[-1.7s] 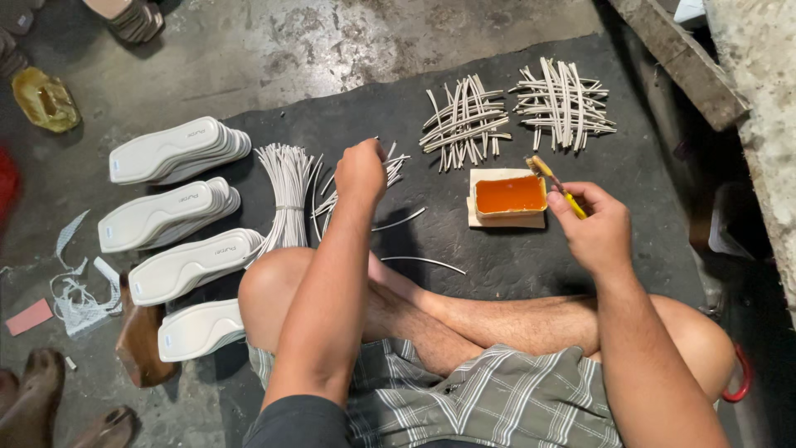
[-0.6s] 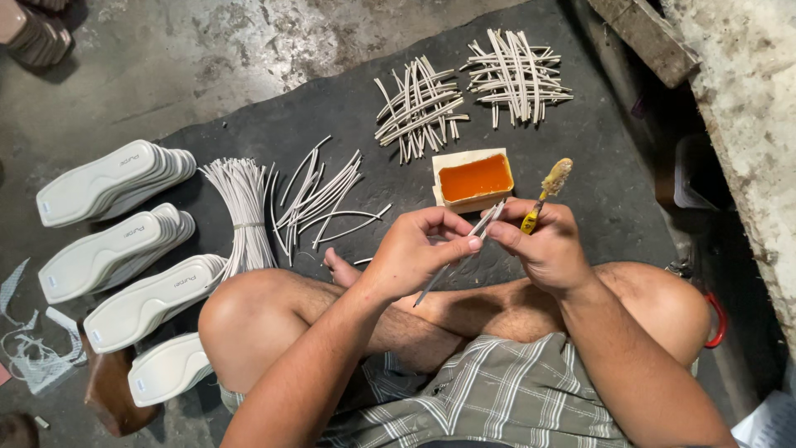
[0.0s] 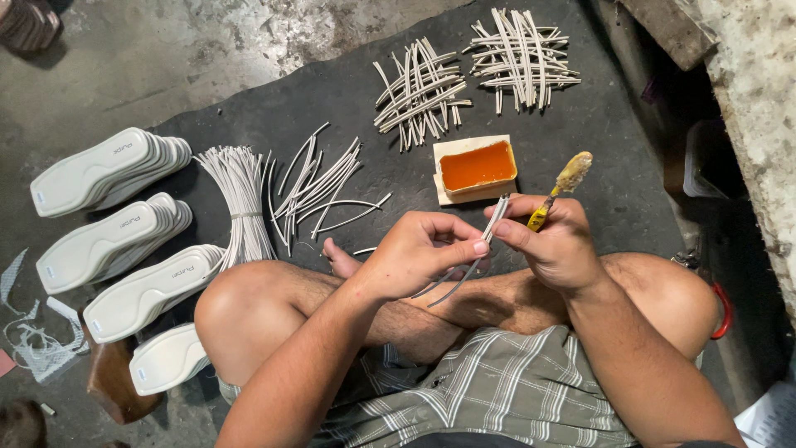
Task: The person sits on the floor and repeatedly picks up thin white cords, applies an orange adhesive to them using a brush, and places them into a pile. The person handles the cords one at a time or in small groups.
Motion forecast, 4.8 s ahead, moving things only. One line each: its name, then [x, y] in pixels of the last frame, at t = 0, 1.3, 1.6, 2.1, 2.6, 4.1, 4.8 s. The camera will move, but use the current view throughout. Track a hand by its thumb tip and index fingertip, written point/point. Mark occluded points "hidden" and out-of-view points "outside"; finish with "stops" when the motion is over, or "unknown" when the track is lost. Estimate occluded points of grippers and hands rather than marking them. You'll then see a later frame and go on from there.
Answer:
yellow glue toothbrush: [551, 199] [538, 194] [513, 200] [507, 203] [477, 220] [498, 191] [588, 151]
small bunch of white cords: [473, 254] [454, 261] [436, 263] [432, 268] [427, 200] [433, 250] [438, 135]
left hand: [481, 245]/[485, 246] [475, 226]/[473, 204] [456, 214]/[459, 205] [453, 213]/[457, 206] [404, 161]/[405, 155] [452, 208]/[450, 199] [438, 145]/[436, 134]
right hand: [502, 227]/[492, 215] [498, 224]/[492, 199] [518, 206]/[516, 192] [520, 209]/[517, 195] [461, 240]/[454, 246] [515, 202]/[515, 187] [590, 158]/[594, 141]

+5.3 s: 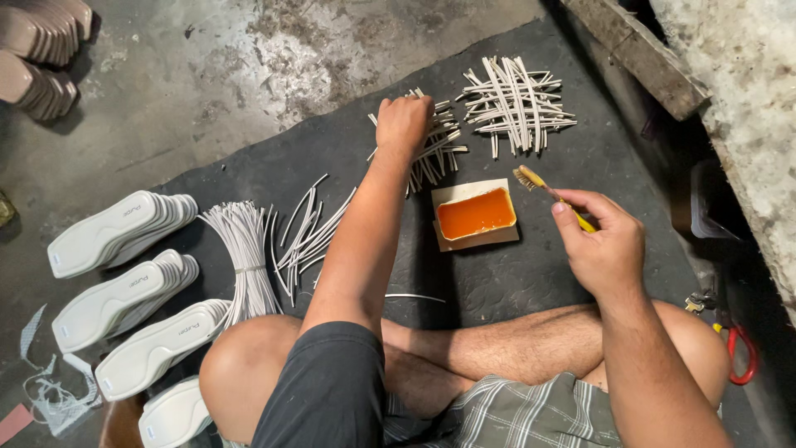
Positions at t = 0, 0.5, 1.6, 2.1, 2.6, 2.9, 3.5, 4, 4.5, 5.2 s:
yellow glue toothbrush: [556, 197] [547, 198] [531, 219] [497, 250] [512, 236] [521, 231] [526, 239] [512, 248] [452, 254] [458, 259]
small bunch of white cords: hidden [342, 212] [362, 227] [426, 295] [431, 310] [435, 311] [433, 322] [430, 323] [402, 317] [422, 268]
left hand: [425, 111]/[427, 114] [334, 208]/[332, 202] [371, 239]/[373, 233] [454, 283]/[449, 270] [447, 294]/[444, 278] [449, 295]/[450, 283] [444, 292]/[443, 279] [445, 289]/[437, 269] [420, 268]/[394, 247] [399, 233]/[375, 235]
right hand: [557, 204]/[560, 190] [550, 209]/[554, 194] [537, 230]/[538, 216] [469, 274]/[463, 266] [477, 269]/[473, 255] [481, 269]/[475, 257] [483, 272]/[475, 257] [469, 275]/[463, 257] [473, 262]/[466, 250] [440, 280]/[432, 280]

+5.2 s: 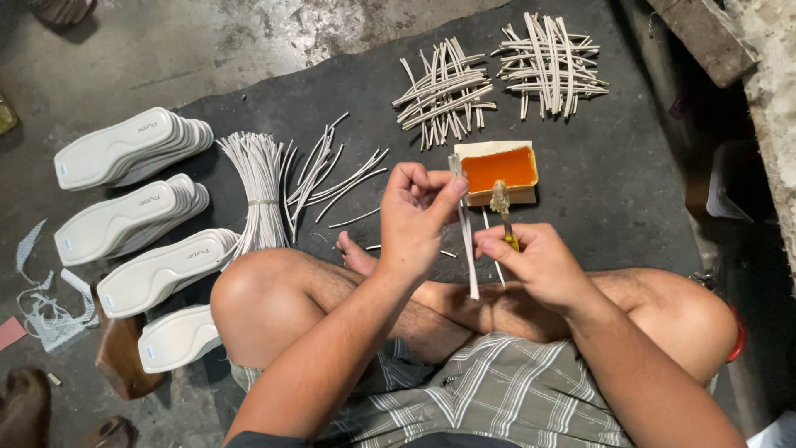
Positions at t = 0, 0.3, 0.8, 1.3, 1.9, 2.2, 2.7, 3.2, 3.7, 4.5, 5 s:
yellow glue toothbrush: [506, 220] [504, 212] [494, 216] [515, 216] [535, 206] [523, 207] [552, 184] [594, 174] [588, 172] [559, 183] [547, 188]
small bunch of white cords: [465, 227] [459, 212] [447, 202] [440, 219] [455, 264] [453, 265] [446, 249] [464, 71] [446, 85] hidden hidden
small bunch of white cords: hidden hidden hidden hidden hidden hidden hidden hidden hidden [384, 176] [470, 247]
left hand: [457, 183]/[429, 183] [442, 173]/[411, 180] [432, 165]/[404, 176] [479, 246]/[489, 233] [476, 224]/[476, 218] [471, 217]/[474, 211] [471, 209]/[469, 202] [467, 62]/[471, 54] [384, 95]/[383, 87] [375, 182]/[377, 175] [458, 234]/[453, 221]
right hand: [485, 239]/[473, 240] [481, 247]/[475, 251] [470, 251]/[466, 260] [505, 246]/[505, 243] [542, 216]/[539, 197] [539, 216]/[535, 199] [567, 198]/[565, 181] [600, 186]/[600, 171] [594, 183]/[591, 167] [567, 194]/[564, 179] [501, 218]/[502, 227]

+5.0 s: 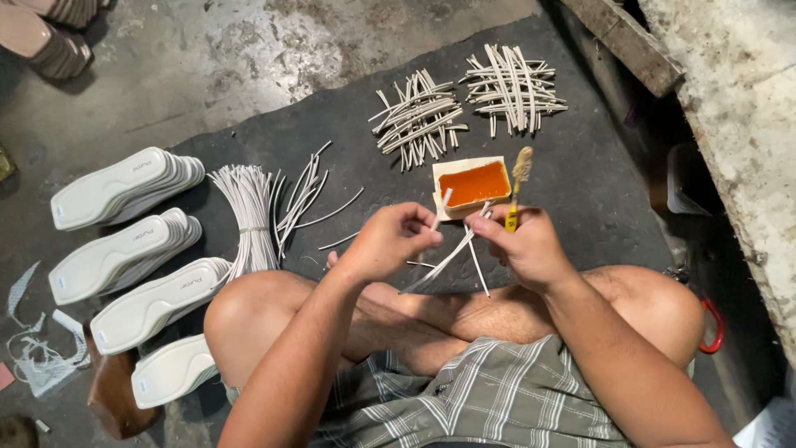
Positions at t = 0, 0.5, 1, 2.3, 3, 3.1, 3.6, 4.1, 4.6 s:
yellow glue toothbrush: [515, 193] [527, 199] [533, 207] [506, 195] [484, 207] [479, 206] [486, 194] [464, 221] [478, 215]
small bunch of white cords: [450, 253] [447, 250] [454, 251] [412, 249] [415, 254] [415, 258] [418, 255] [412, 195] [405, 209]
left hand: [438, 241]/[433, 230] [466, 243]/[467, 233] [466, 246]/[467, 240] [437, 218]/[434, 212] [440, 215]/[438, 213] [442, 213]/[443, 215] [442, 216]/[443, 216] [398, 170]/[396, 168] [448, 233]/[452, 228]
right hand: [476, 223]/[478, 232] [486, 225]/[477, 221] [499, 227]/[482, 217] [509, 200]/[507, 188] [493, 216]/[488, 202] [490, 216]/[485, 203] [495, 205]/[495, 192] [449, 239]/[446, 250] [468, 239]/[467, 242]

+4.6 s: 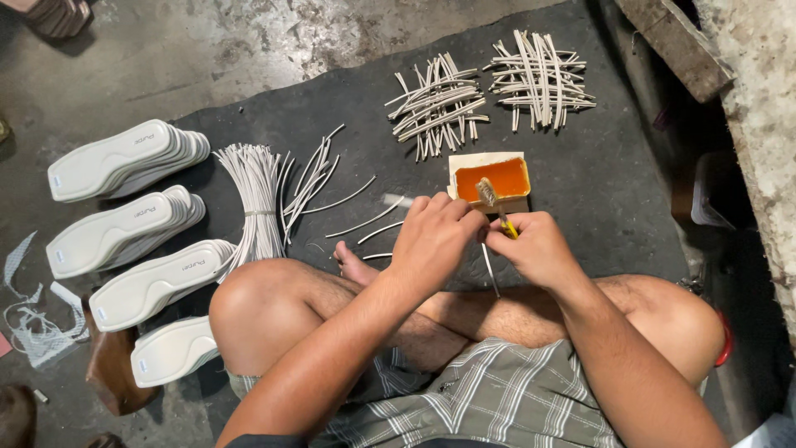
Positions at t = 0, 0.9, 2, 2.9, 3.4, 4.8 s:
yellow glue toothbrush: [500, 212] [507, 202] [593, 170] [580, 174] [555, 188] [558, 194]
small bunch of white cords: [429, 207] [436, 257] [446, 93] [440, 119] hidden hidden
small bunch of white cords: [371, 225] [371, 225] hidden [404, 215] [485, 244] [466, 265]
left hand: [471, 232]/[475, 226] [462, 211]/[463, 206] [428, 89]/[416, 81] [403, 221]/[407, 214] [479, 259]/[477, 246] [496, 244]/[495, 228]
right hand: [488, 236]/[486, 239] [517, 210]/[519, 196] [593, 177]/[598, 166] [582, 184]/[585, 172] [523, 211]/[516, 203] [516, 222]/[510, 215]

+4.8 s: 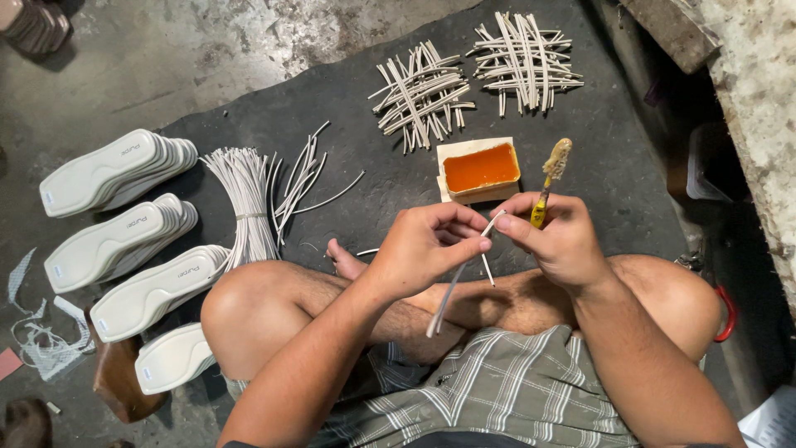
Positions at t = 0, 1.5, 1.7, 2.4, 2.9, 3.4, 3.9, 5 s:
yellow glue toothbrush: [546, 189] [502, 199] [515, 199] [476, 224] [502, 200] [510, 188] [504, 197] [581, 158]
small bunch of white cords: [456, 269] [439, 272] [439, 267] [435, 197] [432, 189] [435, 258] [435, 256] [407, 102]
left hand: [485, 246]/[484, 229] [454, 223]/[458, 210] [454, 221]/[456, 209] [416, 167]/[412, 159] [471, 237]/[484, 216] [454, 216]/[453, 205] [451, 209]/[452, 199] [400, 79]/[383, 72]
right hand: [506, 221]/[499, 214] [515, 207]/[512, 192] [527, 208]/[523, 191] [464, 247]/[455, 256] [490, 228]/[492, 240] [516, 199]/[513, 184] [515, 205]/[514, 191] [585, 165]/[587, 151]

